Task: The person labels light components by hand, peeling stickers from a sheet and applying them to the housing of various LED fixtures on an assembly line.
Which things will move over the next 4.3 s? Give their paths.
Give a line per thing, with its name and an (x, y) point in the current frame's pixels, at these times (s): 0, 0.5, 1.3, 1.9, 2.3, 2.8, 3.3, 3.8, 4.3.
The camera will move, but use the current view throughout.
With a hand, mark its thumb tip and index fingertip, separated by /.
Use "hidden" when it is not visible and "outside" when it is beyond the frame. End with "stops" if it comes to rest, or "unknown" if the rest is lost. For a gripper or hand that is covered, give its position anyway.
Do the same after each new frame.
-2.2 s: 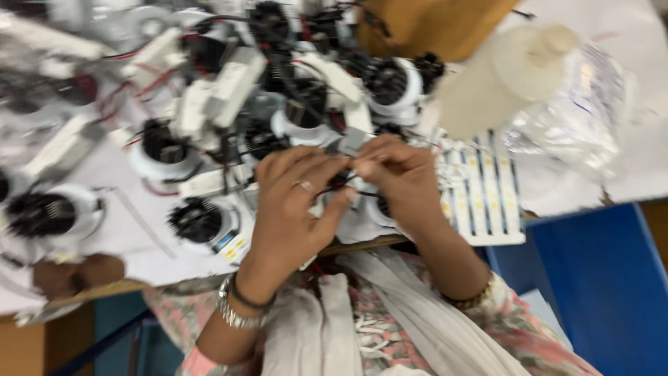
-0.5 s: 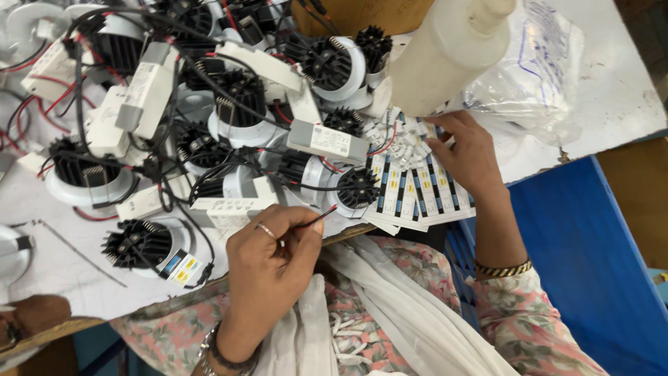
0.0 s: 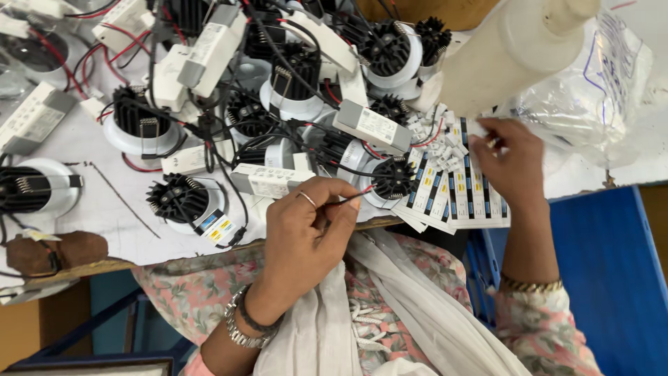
white LED driver with red and black wires: (269, 181) (267, 181) (260, 186) (269, 186) (280, 184) (267, 184) (272, 187) (268, 189) (257, 216)
small white wire connector: (497, 147) (387, 173) (375, 188) (375, 196) (374, 209) (375, 205) (375, 206) (371, 219) (336, 282)
left hand: (354, 202)/(351, 196) (351, 205)/(347, 197) (343, 209)/(344, 202) (347, 215)/(347, 209) (356, 212)/(359, 200) (350, 213)/(352, 205) (355, 220)/(355, 216) (354, 231)/(354, 227) (365, 185)/(369, 161)
right hand: (475, 138)/(482, 122) (408, 167)/(391, 161) (380, 197)/(372, 167) (376, 211)/(379, 182) (389, 205)/(378, 194) (388, 202)/(380, 192) (380, 213)/(387, 186) (435, 161)/(440, 138) (374, 166)/(374, 154)

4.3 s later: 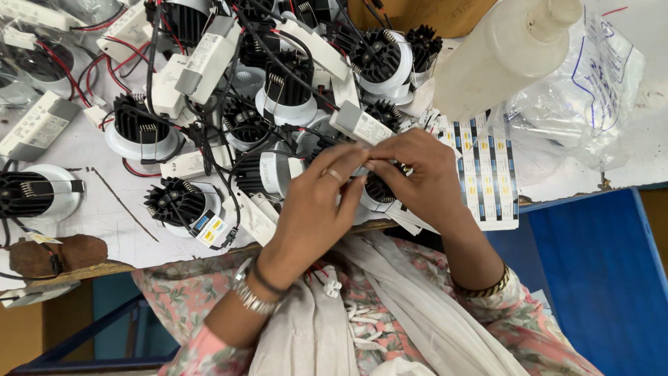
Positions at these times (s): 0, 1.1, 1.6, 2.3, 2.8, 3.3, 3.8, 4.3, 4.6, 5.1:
small white wire connector: hidden hidden hidden (403, 172) (397, 171) (395, 165) (395, 161) (397, 166) (396, 163) (395, 159)
left hand: (361, 180)/(365, 157) (374, 160)/(370, 153) (378, 164)/(377, 159) (375, 175)/(375, 169) (372, 178)/(372, 175) (375, 169)/(377, 163) (376, 162)/(377, 155) (380, 162)/(379, 159) (377, 163)/(372, 161) (377, 164)/(372, 163)
right hand: (370, 163)/(370, 151) (466, 146)/(465, 134) (479, 142)/(481, 124) (405, 182)/(402, 159) (395, 181)/(399, 145) (390, 176)/(396, 154) (405, 165)/(399, 150) (407, 167)/(400, 154) (402, 167)/(399, 148) (392, 163)/(406, 148)

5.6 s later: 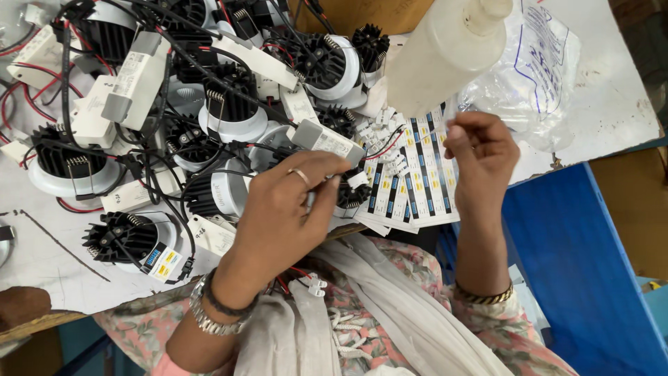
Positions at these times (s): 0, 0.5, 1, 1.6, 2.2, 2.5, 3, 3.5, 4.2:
white LED driver with grey ends: (328, 143) (304, 140) (303, 141) (288, 146) (295, 149) (293, 150) (293, 152) stops
left hand: (330, 181)/(342, 166) (384, 166)/(379, 157) (383, 170)/(372, 174) (379, 178)/(376, 177) (375, 196)/(373, 197) (373, 195)/(370, 193) (356, 195)/(356, 192) (354, 194)/(355, 182) (366, 200)/(359, 191)
right hand: (443, 133)/(452, 117) (397, 146)/(397, 134) (413, 158)/(412, 151) (399, 159)/(401, 153) (404, 182)/(396, 167) (405, 159)/(407, 156) (414, 148)/(409, 135) (403, 144)/(405, 127) (403, 170)/(401, 145)

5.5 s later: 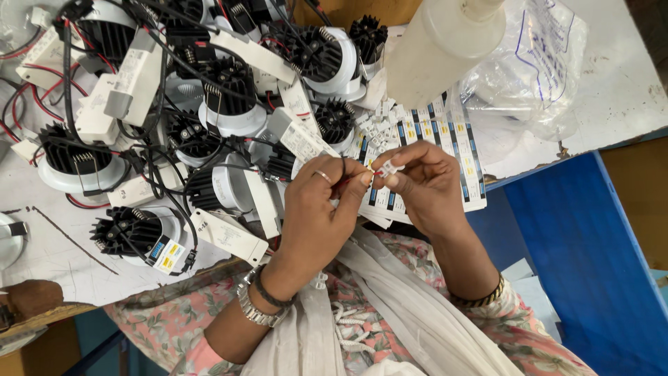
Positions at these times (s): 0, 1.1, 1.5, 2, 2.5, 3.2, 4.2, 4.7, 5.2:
white LED driver with grey ends: (301, 138) (294, 142) (288, 140) (313, 137) (317, 152) stops
white LED driver with grey ends: hidden hidden hidden hidden hidden hidden hidden (289, 186) (305, 197)
small white wire connector: (388, 169) (383, 182) (375, 178) (363, 160) (326, 203) (326, 203) (326, 203) (326, 203) hidden
left hand: (367, 176)/(358, 173) (362, 194)/(357, 195) (358, 192)/(353, 195) (350, 197)/(342, 179) (99, 249)/(86, 238) (98, 84)/(73, 86) (279, 188)/(274, 167) (302, 209)/(289, 164) (305, 215)/(306, 185)
right hand: (388, 178)/(396, 162) (386, 190)/(387, 169) (375, 188)/(386, 175) (378, 164)/(370, 150) (377, 132)/(371, 118) (359, 174)/(347, 162) (364, 178)/(356, 161) (348, 200)/(342, 190) (384, 196)/(376, 188)

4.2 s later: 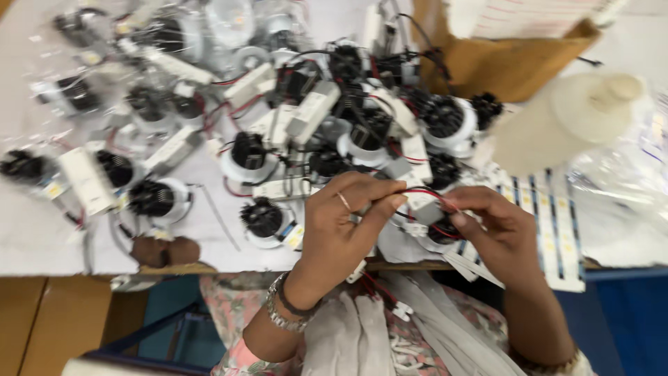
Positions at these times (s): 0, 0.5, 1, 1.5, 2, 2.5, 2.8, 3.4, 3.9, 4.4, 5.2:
white LED driver with grey ends: hidden (402, 203) (407, 217) (381, 210) (408, 192) (415, 192) (412, 193) (407, 189) (394, 194) (387, 195) (381, 198)
small white wire connector: hidden hidden hidden hidden hidden hidden (508, 220) (497, 231) (468, 235) (460, 230) (460, 234)
left hand: (395, 201)/(397, 184) (399, 228)/(401, 188) (397, 236)/(407, 210) (439, 252)/(444, 251) (447, 239)/(446, 233) (445, 242)/(442, 237) (450, 242)/(455, 233) (454, 238)/(450, 235) (442, 234)/(440, 235) (438, 231)/(439, 222) (442, 239)/(441, 237)
right hand: (454, 219)/(451, 203) (436, 235)/(433, 224) (470, 241)/(463, 231) (468, 252)/(465, 246) (542, 206)/(542, 190) (517, 210)/(518, 201) (495, 225)/(504, 210) (498, 241)/(500, 220) (470, 248)/(471, 224) (456, 242)/(467, 223) (464, 241)/(467, 225)

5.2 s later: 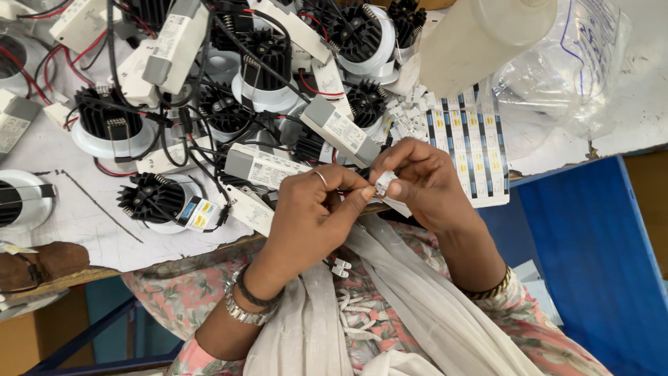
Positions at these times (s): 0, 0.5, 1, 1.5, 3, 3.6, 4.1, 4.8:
white LED driver with grey ends: (267, 169) (213, 194) (186, 214) (244, 158) (229, 191) (229, 191) hidden hidden
white LED driver with grey ends: (175, 45) (175, 45) (175, 45) (175, 45) (216, 131) (188, 118) (210, 109) (205, 107)
small white wire connector: (384, 183) (378, 168) (366, 169) hidden (372, 125) stops
left hand: (366, 192)/(364, 189) (356, 191)/(355, 190) (340, 193)/(343, 190) (50, 151)/(47, 140) (341, 214)/(332, 208) (241, 167)/(253, 144) (264, 163)/(289, 147) (289, 155)/(302, 142)
right hand: (391, 188)/(392, 170) (380, 178)/(393, 165) (368, 179)/(374, 165) (385, 124)/(384, 117) (322, 192)/(310, 149) (335, 187)/(302, 176) (326, 190)/(320, 181) (332, 173)/(327, 158)

